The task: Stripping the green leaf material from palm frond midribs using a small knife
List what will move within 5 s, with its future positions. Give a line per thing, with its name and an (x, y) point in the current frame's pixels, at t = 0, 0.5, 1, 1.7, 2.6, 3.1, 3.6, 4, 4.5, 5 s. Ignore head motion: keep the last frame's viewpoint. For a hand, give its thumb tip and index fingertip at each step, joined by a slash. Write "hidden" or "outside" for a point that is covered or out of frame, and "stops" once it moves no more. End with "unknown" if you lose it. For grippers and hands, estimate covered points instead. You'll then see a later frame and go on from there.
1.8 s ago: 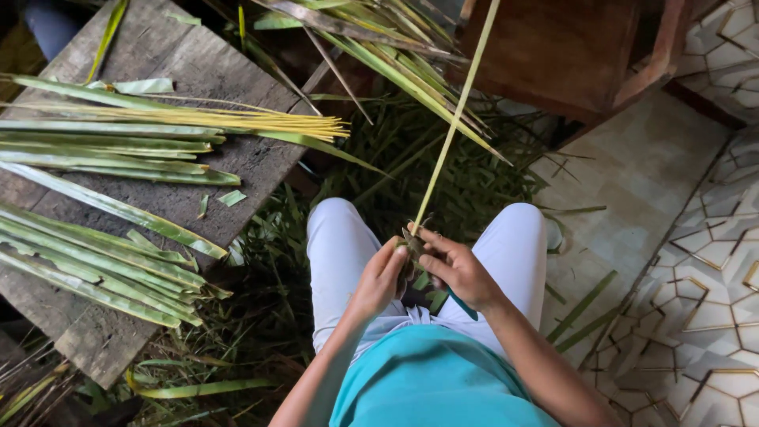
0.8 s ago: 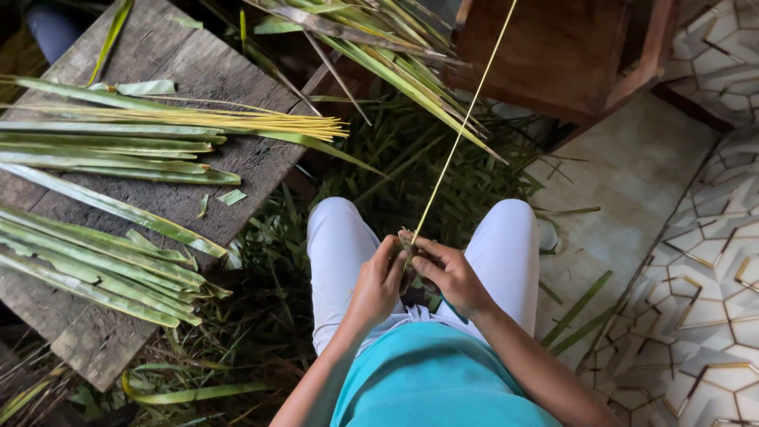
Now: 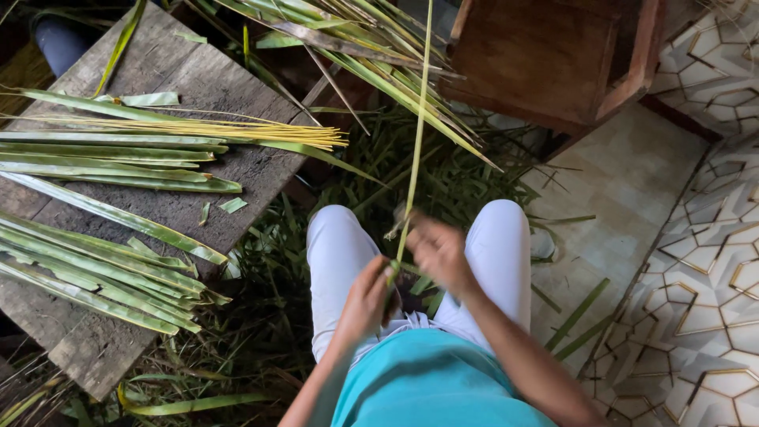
small knife with blue handle: (429, 255) (447, 294) (437, 287) (437, 311) (462, 270) (461, 274) (447, 300) (493, 229) (455, 310) (458, 287)
thin yellow palm midrib: (419, 136) (459, 132) (438, 135) (447, 136) (492, 139) (497, 141) (465, 135) (462, 139) (280, 284) (343, 298)
left hand: (394, 278)/(403, 277) (389, 271)/(396, 281) (376, 271)/(383, 285) (380, 277)/(388, 287) (372, 294)/(372, 297) (368, 292)/(369, 288) (384, 274)/(389, 289) (374, 287)/(385, 287) (414, 237)/(413, 227) (431, 276)/(428, 275)
right hand: (410, 236)/(402, 214) (416, 261)/(406, 250) (413, 262)/(394, 239) (407, 276)/(394, 257) (442, 235)/(422, 219) (439, 241)/(420, 221) (416, 268)/(406, 254) (490, 185)/(472, 171) (445, 276)/(430, 263) (453, 248)/(460, 253)

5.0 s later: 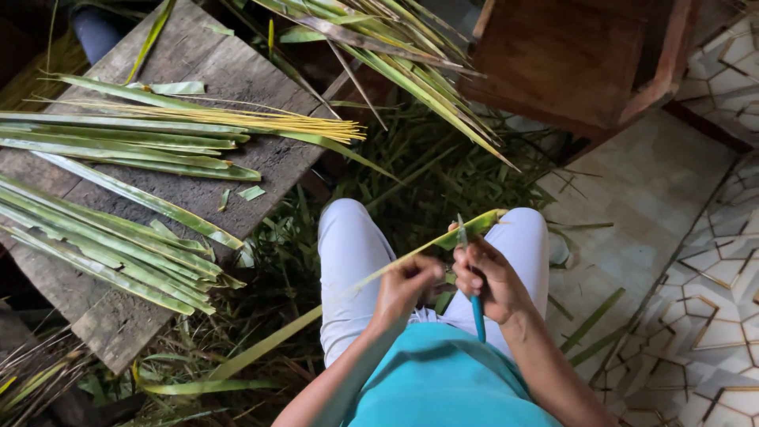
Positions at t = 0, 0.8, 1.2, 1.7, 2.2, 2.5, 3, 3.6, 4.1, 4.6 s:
small knife with blue handle: (472, 285) (473, 279) (473, 261) (492, 250) (484, 246) (455, 244) (469, 245) (455, 278) (492, 238) (460, 281)
thin yellow palm midrib: (356, 288) (457, 241) (449, 250) (439, 250) (439, 246) (429, 241) (410, 242) (433, 227) (418, 246) (439, 230)
left hand: (444, 273)/(441, 272) (440, 261)/(447, 252) (436, 266)/(445, 257) (425, 273)/(433, 264) (419, 274)/(428, 266) (413, 274)/(421, 265) (395, 274)/(400, 265) (419, 256)/(423, 247) (401, 278)/(407, 271) (419, 262)/(427, 255)
right hand: (469, 246)/(476, 252) (449, 261)/(451, 257) (462, 255)/(471, 215) (467, 244)/(486, 190) (469, 224)/(470, 191) (448, 214)/(449, 188) (459, 204)/(457, 210) (435, 244)/(431, 225) (481, 203)/(477, 184) (444, 246)/(437, 228)

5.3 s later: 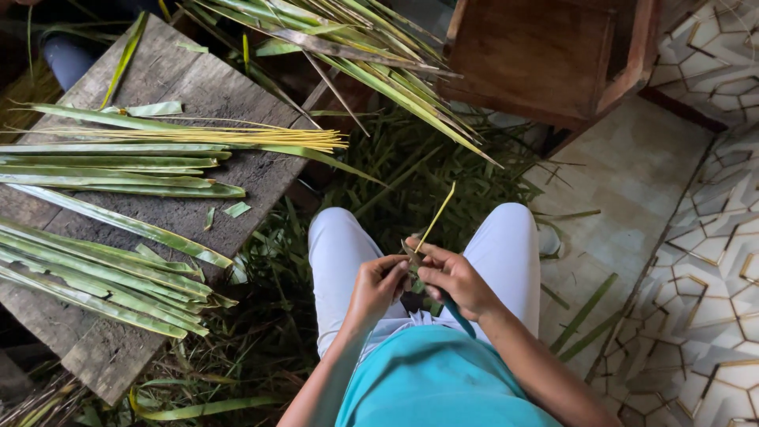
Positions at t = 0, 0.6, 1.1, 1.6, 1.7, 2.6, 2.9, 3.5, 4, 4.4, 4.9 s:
small knife with blue handle: (442, 294) (487, 242) (456, 276) (460, 282) (454, 295) (445, 265) (458, 244) (444, 267) (431, 284) (454, 256) (455, 252)
thin yellow palm midrib: (428, 230) (416, 248) (427, 238) (409, 240) (408, 237) (426, 240) (419, 245) (419, 235) (419, 235) (418, 246) (422, 242)
left hand: (404, 265)/(413, 261) (393, 284)/(401, 278) (406, 277)/(413, 268) (389, 279)/(396, 271) (388, 275)/(395, 267) (406, 277)/(412, 269) (396, 282)/(404, 274) (394, 274)/(405, 269) (396, 277)/(402, 269) (393, 287)/(405, 281) (399, 279)/(410, 276)
right hand: (420, 272)/(411, 244) (476, 207)/(470, 192) (439, 244)/(429, 225) (450, 246)/(441, 228) (449, 264)/(438, 244) (441, 251)/(430, 229) (453, 226)/(442, 205) (426, 248)/(414, 242) (421, 274)/(408, 248) (443, 234)/(433, 212) (447, 232)/(436, 211)

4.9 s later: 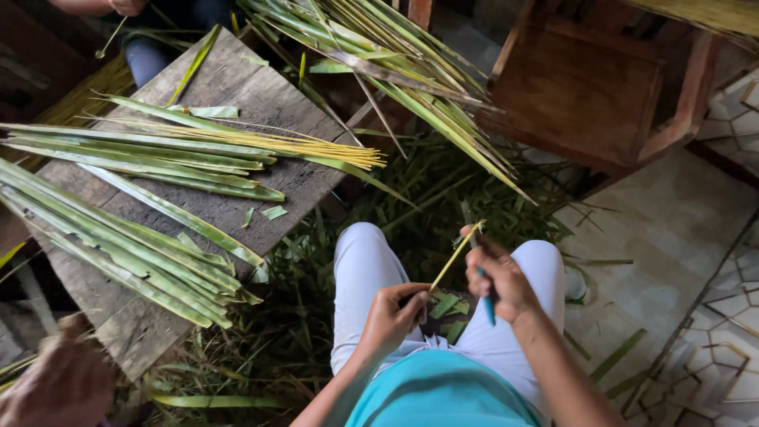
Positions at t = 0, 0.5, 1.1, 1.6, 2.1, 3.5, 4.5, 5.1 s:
small knife with blue handle: (482, 275) (504, 268) (525, 258) (487, 284) (450, 309) (473, 301) (458, 299) (462, 303)
thin yellow palm midrib: (449, 262) (448, 253) (466, 269) (455, 267) (444, 255) (279, 154) hidden hidden
long green palm leaflet: (166, 209) (166, 209) (166, 209) (166, 209) (166, 209) (166, 209) (120, 214) (139, 251)
left hand: (423, 296)/(434, 294) (422, 287)/(434, 285) (431, 303)/(443, 305) (422, 296)/(434, 296) (420, 293)/(425, 287) (326, 167)/(328, 159) (259, 258)/(229, 247) (244, 277)/(240, 272)
right hand: (475, 255)/(466, 233) (501, 242)/(490, 223) (522, 245)/(517, 219) (477, 267)/(469, 240) (436, 293)/(429, 270) (468, 285)/(458, 270) (452, 289)/(441, 275) (453, 292)/(441, 276)

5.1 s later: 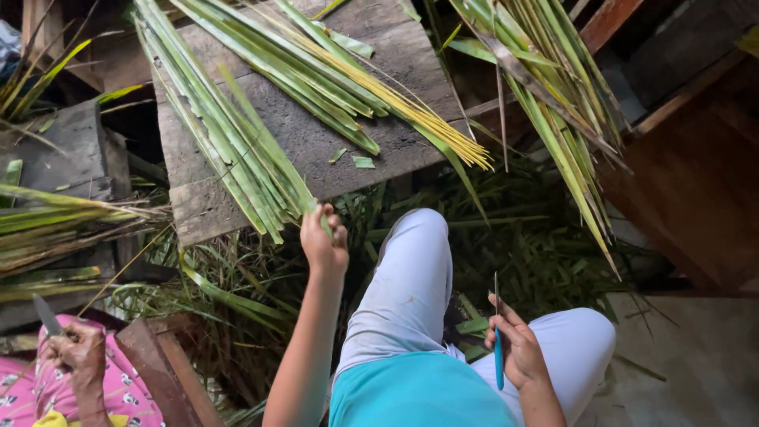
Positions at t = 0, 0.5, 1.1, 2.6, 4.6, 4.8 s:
small knife with blue handle: (498, 332) (511, 358) (521, 358) (556, 355) (550, 309) (552, 309)
long green palm leaflet: (270, 145) (526, 177) (701, 267) (701, 274) (584, 269) (599, 268)
left hand: (318, 209)/(315, 202) (445, 283)/(462, 273) (496, 328)/(508, 331) (492, 339)/(489, 352) (425, 421)/(417, 387) (481, 353)/(465, 314)
right hand: (496, 318)/(489, 297) (513, 331)/(507, 301) (505, 342)/(501, 341) (568, 318)/(565, 324) (557, 290)/(563, 268) (557, 290)/(563, 268)

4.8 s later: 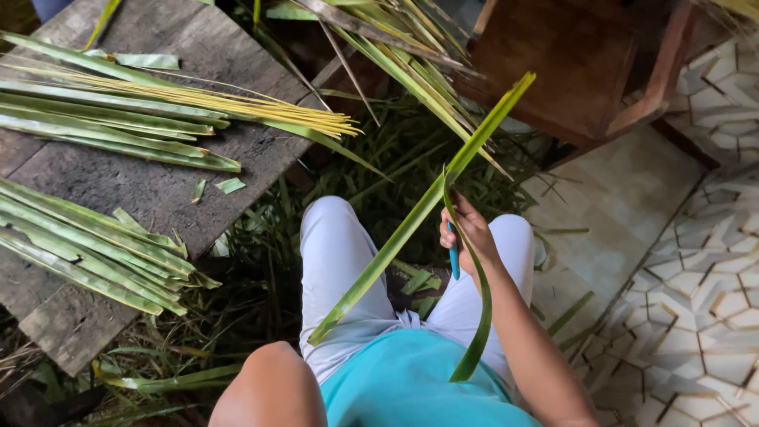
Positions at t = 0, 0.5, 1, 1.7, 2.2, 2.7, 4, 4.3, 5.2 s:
small knife with blue handle: (452, 234) (450, 226) (448, 212) (444, 186) (454, 242) (445, 259) (453, 248) (433, 268) (476, 192)
long green palm leaflet: (425, 205) (443, 173) (406, 220) (332, 257) (374, 228) (399, 216) (422, 236) (421, 227) (350, 240)
left hand: (385, 323)/(361, 291) (415, 216)/(408, 190) (378, 265)/(385, 253) (307, 295)/(315, 288) (350, 257)/(356, 249) (389, 246)/(387, 243) (398, 261)/(401, 275) (393, 256)/(396, 270) (322, 270)/(329, 279)
right hand: (449, 215)/(445, 193) (451, 196)/(444, 185) (445, 191)/(445, 180) (440, 173)/(442, 158) (440, 254)/(435, 254) (435, 247)/(421, 224) (444, 236)/(441, 221) (426, 251)/(425, 234) (470, 167)/(472, 143)

